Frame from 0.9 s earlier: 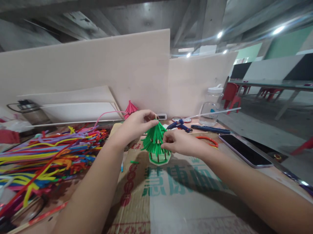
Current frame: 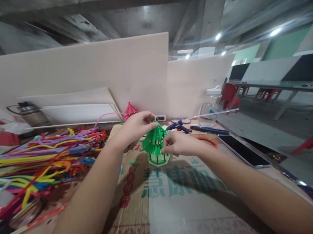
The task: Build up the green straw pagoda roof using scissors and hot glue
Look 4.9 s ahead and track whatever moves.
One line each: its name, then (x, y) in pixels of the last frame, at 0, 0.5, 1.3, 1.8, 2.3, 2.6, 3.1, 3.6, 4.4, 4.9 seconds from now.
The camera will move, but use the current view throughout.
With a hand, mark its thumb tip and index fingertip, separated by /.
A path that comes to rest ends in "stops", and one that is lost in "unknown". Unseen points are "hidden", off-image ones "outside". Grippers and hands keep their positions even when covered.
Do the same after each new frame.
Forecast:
left hand: (159, 124)/(156, 122) (159, 129)/(158, 121) (158, 129)/(158, 120) (156, 125)/(157, 120) (158, 130)/(158, 121) (156, 129)/(158, 121) (156, 130)/(158, 122) (156, 129)/(158, 121) (158, 128)/(158, 120) (159, 128)/(159, 121)
right hand: (165, 151)/(170, 153) (164, 149)/(169, 151) (158, 147)/(162, 148) (159, 148)/(163, 150) (159, 148)/(163, 149) (160, 147)/(164, 149) (160, 147)/(164, 149) (157, 144)/(162, 146) (158, 144)/(164, 143) (161, 134)/(167, 137)

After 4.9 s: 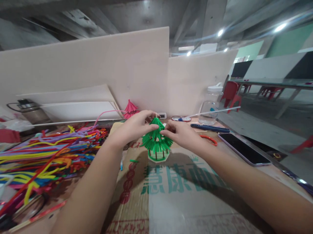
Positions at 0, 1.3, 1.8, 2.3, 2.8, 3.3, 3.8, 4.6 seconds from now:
green pagoda model: (157, 139) (159, 138) (160, 136) (161, 135) (163, 136) stops
red and yellow scissors: (205, 138) (197, 146) (199, 146) (207, 145) (200, 150) stops
left hand: (159, 125)/(159, 119) (155, 159)/(149, 149) unknown
right hand: (161, 131)/(167, 134) (202, 150)/(192, 142) (200, 148)/(198, 144) (210, 155)/(203, 149) (199, 162)/(195, 153) (198, 163)/(193, 154) unknown

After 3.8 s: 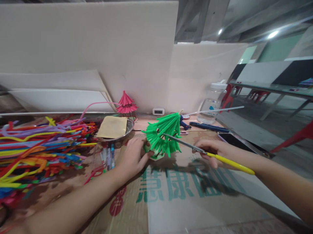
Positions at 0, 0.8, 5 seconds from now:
red and yellow scissors: (208, 154) (207, 154) (191, 146)

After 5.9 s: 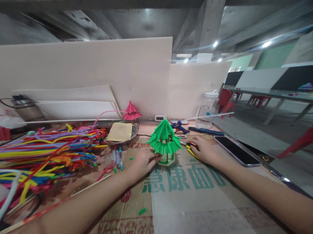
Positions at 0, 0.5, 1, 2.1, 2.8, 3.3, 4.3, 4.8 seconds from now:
green pagoda model: (165, 141) (160, 138) (164, 142) (159, 139) stops
short green pipe cleaner piece: hidden hidden hidden (135, 159) (135, 159) (135, 159) (144, 157) (131, 165)
left hand: (159, 158)/(160, 158) (153, 151)/(154, 154) (158, 158)/(159, 157) (144, 193)/(141, 190) (133, 154)/(136, 155) unknown

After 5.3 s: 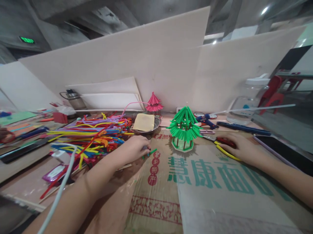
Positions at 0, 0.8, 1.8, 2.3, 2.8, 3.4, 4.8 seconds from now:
short green pipe cleaner piece: (152, 153) (146, 171) stops
left hand: (151, 151)/(150, 151) (142, 135)/(142, 136) (110, 132)/(113, 132) (113, 133)/(112, 135) (109, 134)/(112, 130) (110, 129)/(108, 131) (221, 107)/(224, 111)

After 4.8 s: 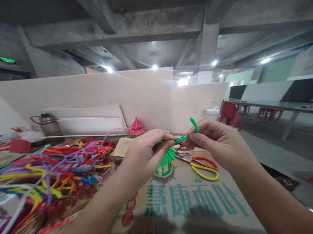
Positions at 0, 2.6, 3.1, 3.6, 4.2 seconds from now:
long green pipe cleaner: (186, 137) (190, 190) (171, 221) stops
left hand: (175, 142)/(178, 144) (137, 158)/(139, 161) (91, 151)/(95, 150) (93, 171)/(95, 160) (83, 173)/(92, 168)

